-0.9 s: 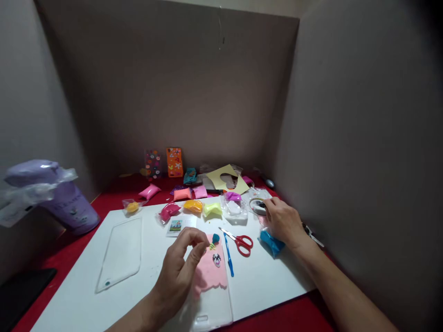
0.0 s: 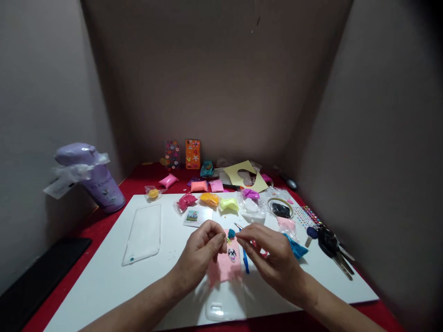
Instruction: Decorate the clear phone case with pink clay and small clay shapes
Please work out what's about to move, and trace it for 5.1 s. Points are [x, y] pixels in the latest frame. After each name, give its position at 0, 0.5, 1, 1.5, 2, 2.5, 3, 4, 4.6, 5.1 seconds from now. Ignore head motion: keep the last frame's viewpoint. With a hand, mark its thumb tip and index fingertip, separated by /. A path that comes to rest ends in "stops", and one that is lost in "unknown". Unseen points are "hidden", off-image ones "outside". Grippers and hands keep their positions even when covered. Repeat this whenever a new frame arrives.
tiny piece of black clay: [235, 236] [236, 244] [235, 248] [235, 248] [235, 247] [234, 245] [233, 242] hidden [233, 248] [234, 246]
left hand: [226, 232]/[224, 243] [231, 235]/[225, 259] [236, 241]/[233, 267] [236, 243]/[232, 263] [235, 243]/[232, 263] [235, 242]/[232, 260] [234, 239]/[233, 258] [233, 238]/[232, 254] [235, 239]/[232, 262] [235, 240]/[232, 258]
right hand: [242, 241]/[235, 241] [244, 252]/[236, 247] [241, 255]/[235, 256] [242, 254]/[239, 258] [242, 254]/[237, 255] [245, 254]/[236, 252] [248, 252]/[239, 245] [252, 229]/[252, 234] [241, 252]/[236, 254] [242, 253]/[235, 250]

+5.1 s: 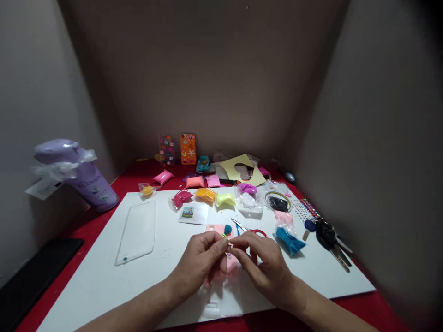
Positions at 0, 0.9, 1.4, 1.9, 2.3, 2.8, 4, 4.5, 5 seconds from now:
left hand: [230, 237]/[226, 256] [232, 239]/[227, 256] [232, 242]/[228, 251] [232, 240]/[227, 253] [231, 236]/[226, 252] [232, 237]/[228, 255] [219, 239]/[224, 243] stops

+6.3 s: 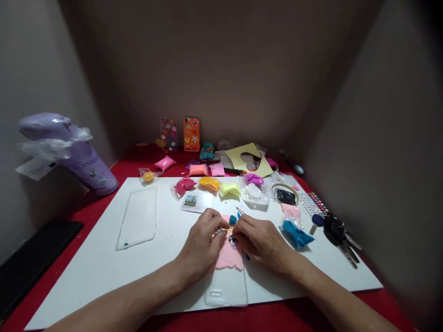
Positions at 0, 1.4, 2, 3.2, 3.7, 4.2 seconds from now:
clear phone case covered with pink clay: [227, 258] [227, 258] [222, 253] [214, 224] [226, 229] [226, 231]
blue plastic sculpting tool: [247, 255] [247, 255] [247, 255] hidden hidden [252, 223]
left hand: [224, 231]/[231, 231] [208, 230]/[206, 237] [221, 237]/[215, 222] [214, 203]/[218, 193] [225, 210]/[232, 202] [226, 211]/[234, 207]
right hand: [241, 236]/[239, 240] [247, 244]/[247, 246] [250, 235]/[251, 245] unknown

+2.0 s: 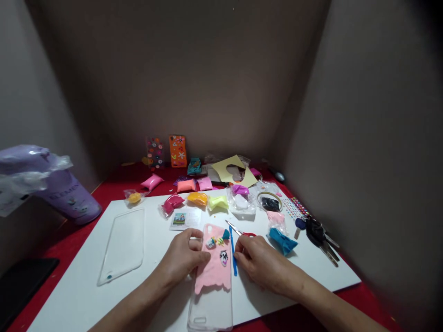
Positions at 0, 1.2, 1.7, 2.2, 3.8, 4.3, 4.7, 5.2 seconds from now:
clear phone case covered with pink clay: [213, 272] [200, 237] [212, 239] stops
blue plastic sculpting tool: [233, 251] hidden hidden [237, 241] stops
left hand: [210, 256]/[204, 240] [201, 221]/[205, 210] [211, 227]/[218, 218] [212, 228]/[221, 223] stops

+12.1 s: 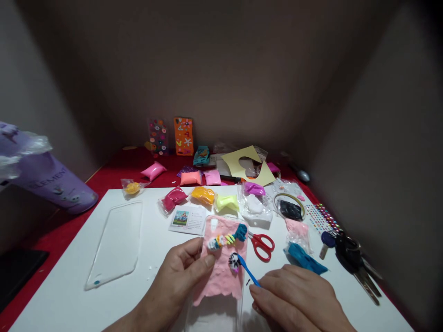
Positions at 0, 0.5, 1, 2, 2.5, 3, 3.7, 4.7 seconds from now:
blue plastic sculpting tool: [255, 280] [299, 283] [290, 262] [296, 273] [291, 296] [288, 300] [289, 300] [291, 297]
right hand: [285, 327]/[259, 303] [285, 277]/[268, 280] [283, 259]/[269, 261] [281, 269]/[271, 267] [274, 290]/[262, 282] [272, 290]/[257, 285] [274, 293]/[259, 288] [277, 291]/[263, 287]

